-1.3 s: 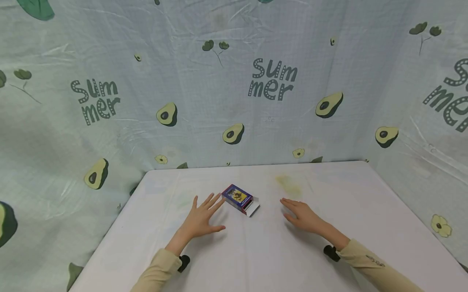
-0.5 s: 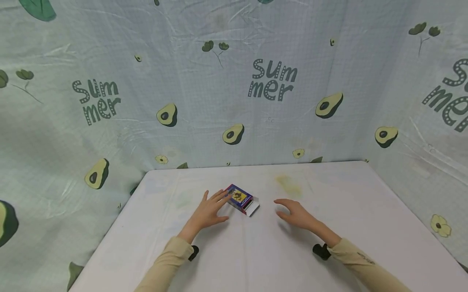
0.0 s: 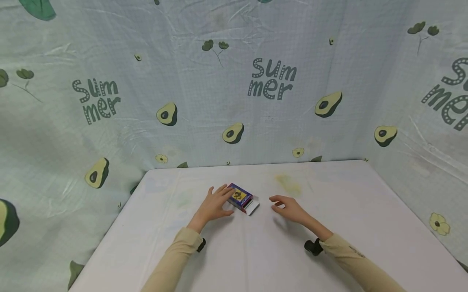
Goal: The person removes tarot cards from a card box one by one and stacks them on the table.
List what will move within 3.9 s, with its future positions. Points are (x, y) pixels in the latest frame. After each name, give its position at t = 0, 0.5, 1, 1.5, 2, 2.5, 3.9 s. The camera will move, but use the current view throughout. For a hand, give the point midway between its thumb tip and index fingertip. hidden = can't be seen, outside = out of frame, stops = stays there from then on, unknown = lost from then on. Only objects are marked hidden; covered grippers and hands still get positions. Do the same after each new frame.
purple tarot card box: (238, 196) (238, 196) (238, 196) (240, 198) (240, 202) (239, 203) (244, 214)
left hand: (231, 200) (235, 197) (238, 199) (239, 200) (240, 203) (241, 204) (246, 215)
right hand: (268, 203) (265, 199) (262, 198) (259, 200) (256, 204) (256, 205) (258, 213)

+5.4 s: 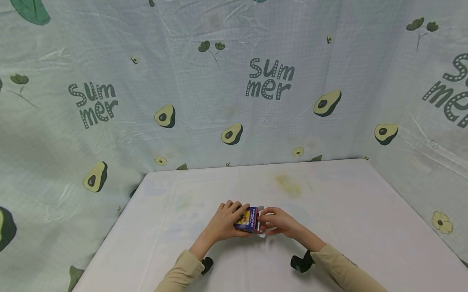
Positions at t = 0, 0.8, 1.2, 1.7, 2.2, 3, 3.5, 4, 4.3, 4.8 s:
purple tarot card box: (245, 218) (243, 219) (242, 219) (242, 219) (239, 219) (227, 218) (222, 220) (222, 224) stops
blue-backed tarot card: hidden (259, 222) (259, 223) (261, 223) (263, 224) (267, 221) (271, 217) (271, 216) (270, 213) (267, 212)
left hand: (247, 221) (245, 221) (244, 221) (244, 221) (241, 220) (229, 219) (224, 221) (223, 224) stops
right hand: (256, 216) (259, 217) (259, 216) (263, 215) (271, 216) (280, 215) (284, 213) (283, 215) (279, 218) (274, 217)

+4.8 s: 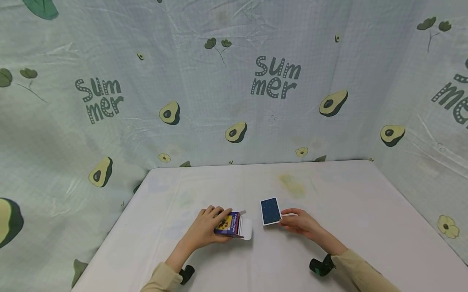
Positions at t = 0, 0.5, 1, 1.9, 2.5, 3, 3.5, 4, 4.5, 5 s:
purple tarot card box: (227, 223) (229, 223) (230, 223) (230, 223) (230, 223) (231, 222) (234, 221) (236, 220) stops
right hand: (277, 217) (274, 217) (275, 219) (276, 220) (273, 218) (266, 216) (260, 218) (254, 222) (250, 223) (248, 221)

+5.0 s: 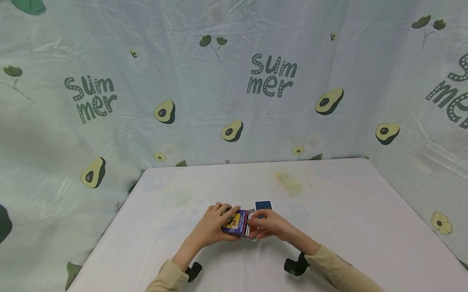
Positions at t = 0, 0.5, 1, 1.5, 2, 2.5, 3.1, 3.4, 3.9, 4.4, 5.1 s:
purple tarot card box: (235, 221) (235, 223) (234, 223) (232, 224) (231, 225) (231, 224) (229, 224) (229, 224) (222, 220) stops
blue-backed tarot card: hidden hidden hidden (248, 229) (249, 229) (250, 229) (251, 229) (253, 229) (257, 221) (264, 210) (268, 202)
left hand: (237, 223) (238, 224) (237, 225) (236, 226) (235, 227) (234, 226) (232, 226) (232, 226) (226, 222) stops
right hand: (245, 221) (246, 221) (245, 223) (246, 224) (248, 224) (252, 221) (256, 220) (259, 220) (269, 213) (277, 207) (276, 209)

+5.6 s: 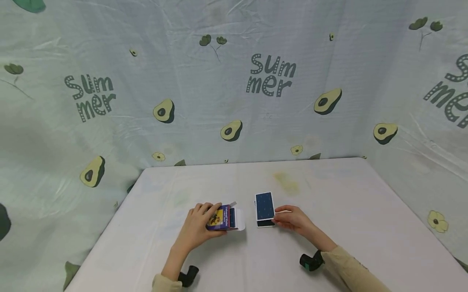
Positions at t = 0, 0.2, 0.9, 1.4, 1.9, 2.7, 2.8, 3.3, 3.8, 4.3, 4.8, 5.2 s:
purple tarot card box: (218, 217) (217, 216) (217, 217) (216, 218) (217, 218) (222, 218) (223, 218) (227, 219) (230, 219) (231, 220) stops
blue-backed tarot card: (233, 217) (231, 217) (232, 218) (231, 218) (232, 218) (238, 219) (238, 219) (242, 220) (245, 220) (247, 221) stops
left hand: (221, 218) (219, 218) (220, 219) (220, 219) (221, 219) (226, 220) (226, 220) (230, 221) (233, 220) (235, 221) stops
right hand: (271, 213) (270, 215) (271, 219) (273, 220) (273, 218) (267, 216) (265, 217) (254, 221) (250, 222) stops

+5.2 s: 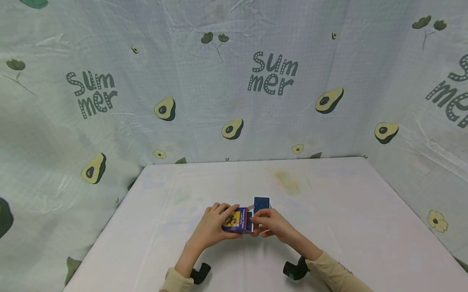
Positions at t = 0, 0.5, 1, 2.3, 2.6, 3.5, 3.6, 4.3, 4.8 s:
purple tarot card box: (233, 220) (231, 220) (231, 221) (219, 223) (216, 225) (216, 222) (216, 221) (220, 219) (221, 219)
blue-backed tarot card: (250, 221) (249, 223) (252, 223) (255, 224) (260, 222) (262, 208) (262, 206) stops
left hand: (237, 221) (235, 221) (235, 222) (224, 225) (219, 226) (219, 223) (219, 222) (223, 220) (225, 220)
right hand: (247, 219) (251, 219) (254, 216) (268, 216) (273, 215) (274, 212) (273, 212) (271, 207) (270, 210)

